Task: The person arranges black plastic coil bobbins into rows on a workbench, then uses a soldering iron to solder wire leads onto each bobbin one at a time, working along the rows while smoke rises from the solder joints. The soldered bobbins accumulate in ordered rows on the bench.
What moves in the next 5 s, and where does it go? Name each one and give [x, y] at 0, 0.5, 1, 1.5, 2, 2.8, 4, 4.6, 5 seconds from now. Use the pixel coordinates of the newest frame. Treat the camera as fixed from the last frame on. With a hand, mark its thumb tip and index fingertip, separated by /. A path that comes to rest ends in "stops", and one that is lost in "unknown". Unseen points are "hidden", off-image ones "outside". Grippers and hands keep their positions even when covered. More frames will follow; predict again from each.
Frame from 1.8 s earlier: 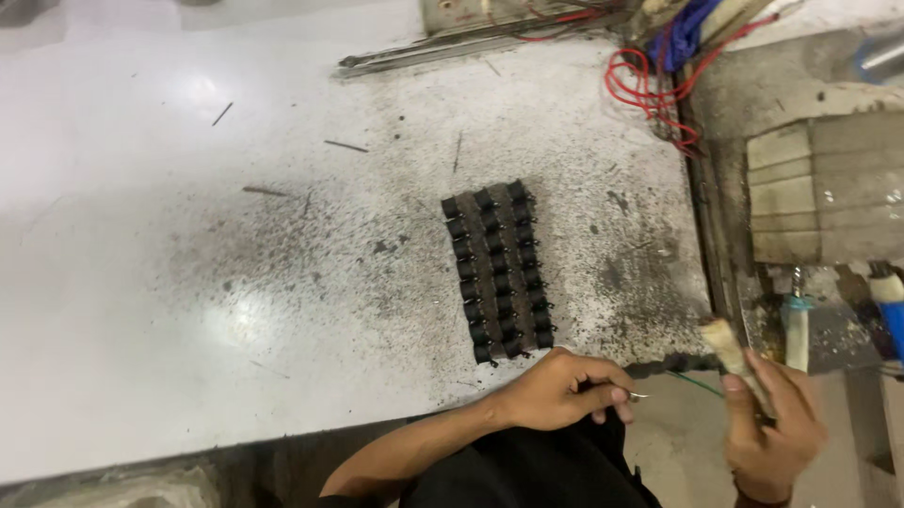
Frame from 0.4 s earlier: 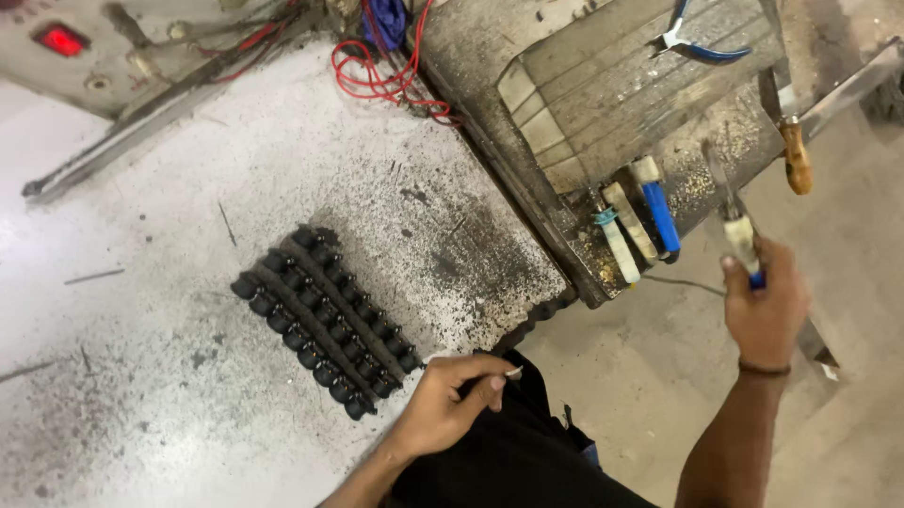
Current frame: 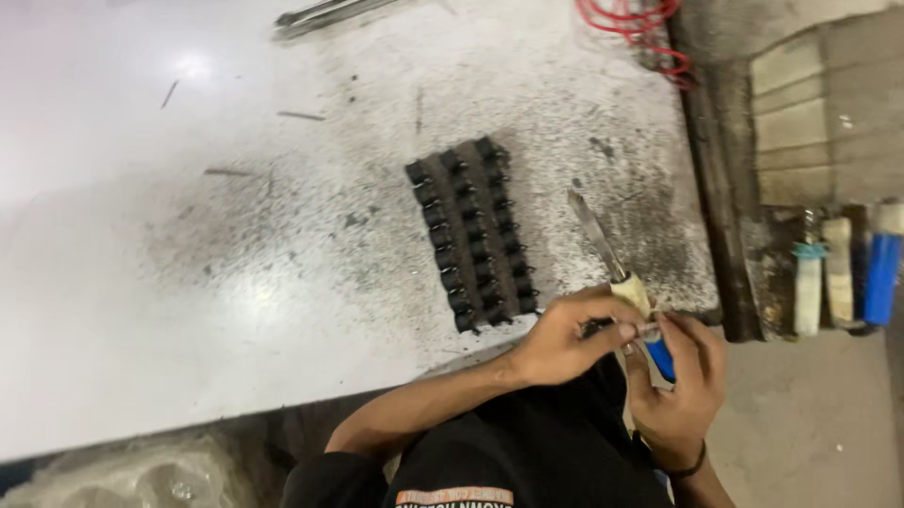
soldering iron with blue and cream handle: [631, 295] [581, 232] [560, 203] [553, 202] [552, 205] [551, 205] [557, 228] [561, 221] [553, 228]
short piece of solder wire: [643, 327] [489, 277] [430, 166] [436, 167] [439, 166] hidden hidden hidden hidden
left hand: [635, 329]/[647, 325] [473, 285]/[484, 272] [417, 180]/[424, 170] [427, 174]/[433, 170] [431, 171]/[435, 169] [431, 184]/[432, 177] [434, 204]/[437, 193] [439, 203]/[445, 195] [437, 204]/[444, 194]
right hand: [641, 354]/[665, 332] [627, 244]/[583, 211] [557, 201]/[549, 184] [556, 200]/[547, 183] [555, 201]/[546, 185] [556, 201]/[549, 183] [560, 226]/[557, 208] [569, 216]/[557, 202] [559, 227]/[553, 209]

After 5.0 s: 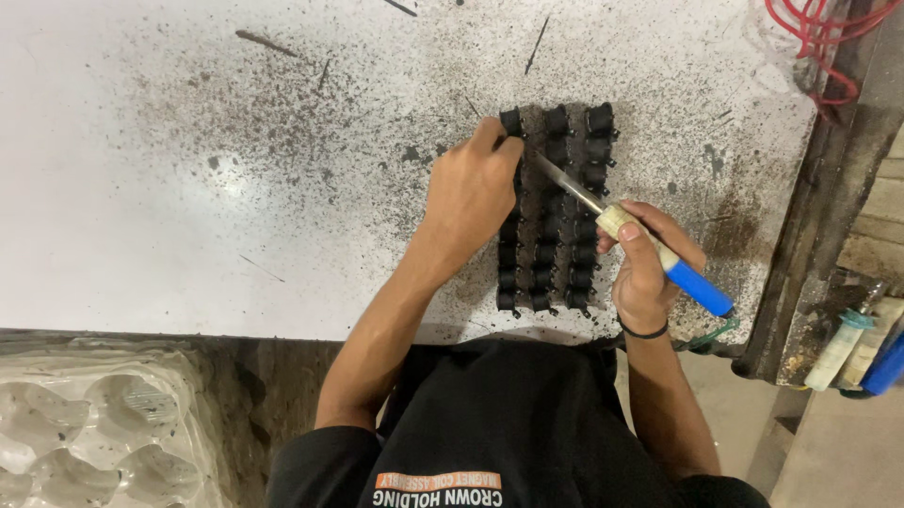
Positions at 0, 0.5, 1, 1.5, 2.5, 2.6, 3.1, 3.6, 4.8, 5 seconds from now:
soldering iron with blue and cream handle: [623, 226] [625, 226] [633, 220] [641, 247] [622, 254] [632, 252] [623, 253] [623, 251] [614, 293] [617, 292]
short piece of solder wire: hidden hidden [518, 150] [508, 166] hidden hidden hidden hidden hidden hidden
left hand: [499, 157]/[510, 149] [503, 158]/[513, 149] [505, 156]/[511, 144] [495, 173]/[500, 164] [503, 191]/[511, 178] [506, 188]/[510, 176] [503, 189]/[512, 176] [507, 180]/[512, 171] [507, 218]/[515, 206] [506, 223]/[514, 209]
right hand: [633, 227]/[627, 204] [641, 226]/[634, 201] [640, 223]/[634, 202] [657, 250]/[653, 227] [633, 256]/[626, 237] [639, 256]/[634, 235] [634, 255]/[630, 235] [635, 252]/[631, 232] [630, 302]/[631, 281] [638, 299]/[641, 279]

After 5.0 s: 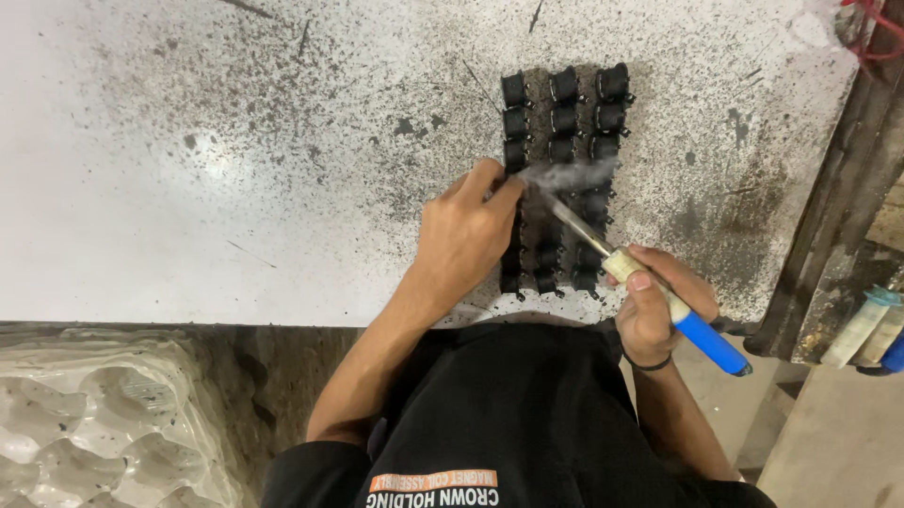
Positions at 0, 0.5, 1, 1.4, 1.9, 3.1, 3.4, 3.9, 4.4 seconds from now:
soldering iron with blue and cream handle: [627, 270] [639, 263] [662, 262] [629, 294] [619, 300] [669, 299] [627, 316] stops
left hand: [509, 198]/[517, 183] [508, 192]/[516, 179] [509, 186]/[511, 176] [503, 219]/[511, 206] [506, 225]/[517, 209] [498, 228]/[498, 216] [500, 250]/[509, 234] [503, 260]/[512, 240] [499, 259]/[511, 234]
right hand: [649, 276]/[653, 254] [653, 275]/[649, 252] [688, 271]/[675, 251] [648, 305]/[645, 282] [635, 307]/[631, 282] [687, 309]/[679, 282] [644, 324]/[656, 303] [632, 330]/[630, 303] [640, 328]/[639, 300]

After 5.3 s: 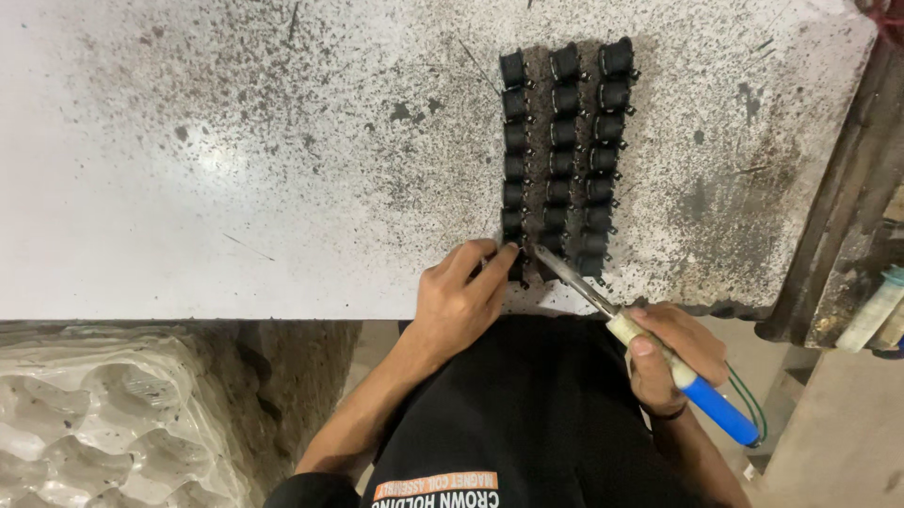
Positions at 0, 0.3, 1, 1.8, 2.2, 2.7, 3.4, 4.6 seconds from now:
soldering iron with blue and cream handle: [630, 333] [627, 330] [633, 335] [621, 340] [628, 355] [623, 358] [632, 349] [634, 348]
left hand: [501, 269]/[511, 247] [510, 270]/[517, 249] [505, 277]/[517, 248] [510, 264]/[517, 245] [498, 282]/[508, 262] [507, 293]/[517, 275] [507, 296]/[518, 275] [498, 289]/[511, 274]
right hand: [642, 336]/[640, 309] [640, 332]/[638, 307] [648, 339]/[654, 315] [633, 346]/[635, 320] [643, 356]/[643, 334] [633, 361]/[634, 336] [650, 352]/[640, 330] [647, 353]/[646, 329]

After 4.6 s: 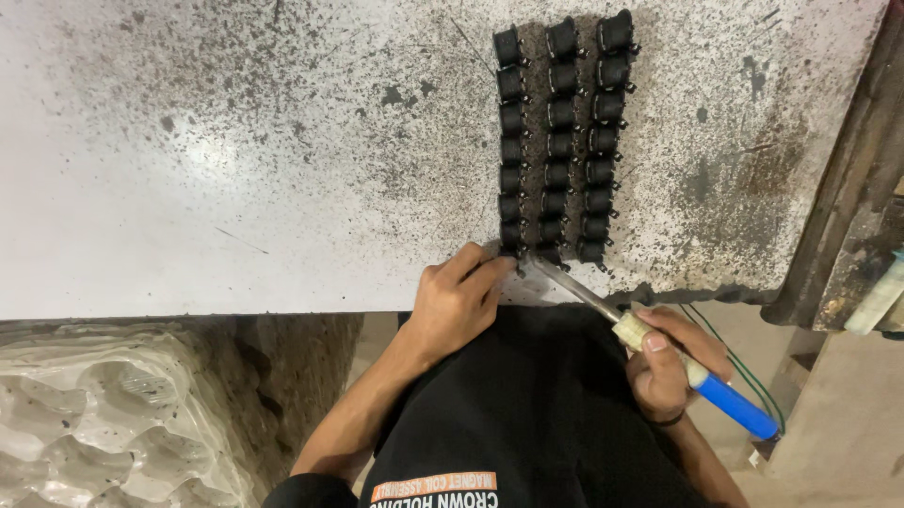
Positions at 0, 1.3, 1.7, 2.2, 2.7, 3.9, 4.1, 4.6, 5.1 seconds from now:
soldering iron with blue and cream handle: [637, 334] [620, 356] [619, 358] [670, 342] [656, 353] [664, 341] [664, 345] [656, 347] [697, 341]
left hand: [498, 277]/[510, 262] [494, 281]/[508, 265] [497, 279]/[507, 263] [510, 277]/[522, 258] [530, 282]/[541, 262] [531, 288]/[546, 260] [524, 289]/[545, 260] stops
right hand: [651, 339]/[650, 315] [607, 350]/[613, 328] [602, 351]/[608, 329] [673, 346]/[688, 321] [647, 345]/[655, 321] [661, 339]/[662, 313] [661, 341]/[668, 314] [653, 343]/[652, 315] [705, 349]/[707, 327]

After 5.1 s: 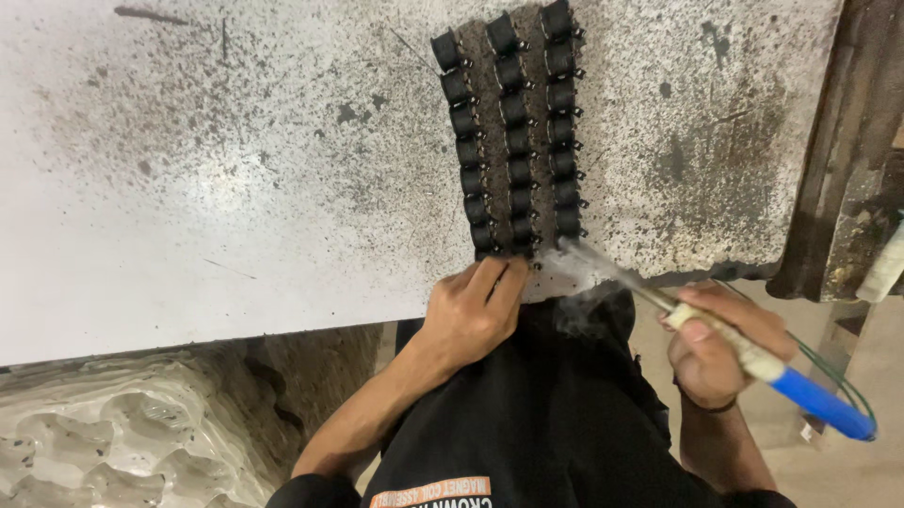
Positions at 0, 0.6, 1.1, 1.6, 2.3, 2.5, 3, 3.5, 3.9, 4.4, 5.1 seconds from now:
soldering iron with blue and cream handle: [691, 322] [657, 308] [658, 295] [656, 296] [658, 301] [653, 303] [718, 278] [662, 279] [647, 281] stops
left hand: [506, 287]/[525, 258] [511, 259]/[522, 228] [511, 258]/[524, 232] [510, 254]/[524, 227] [509, 254]/[522, 229] [508, 252]/[519, 232] [482, 276]/[504, 242] [495, 220]/[521, 185] [521, 223]/[527, 206] [516, 217]/[523, 202] [511, 217]/[525, 199]
right hand: [699, 330]/[701, 307] [652, 303]/[652, 275] [662, 293]/[649, 272] [657, 290]/[649, 265] [654, 299]/[650, 269] [650, 300]/[647, 272] [719, 275]/[704, 253] [666, 278]/[659, 250] [649, 275]/[641, 250] stops

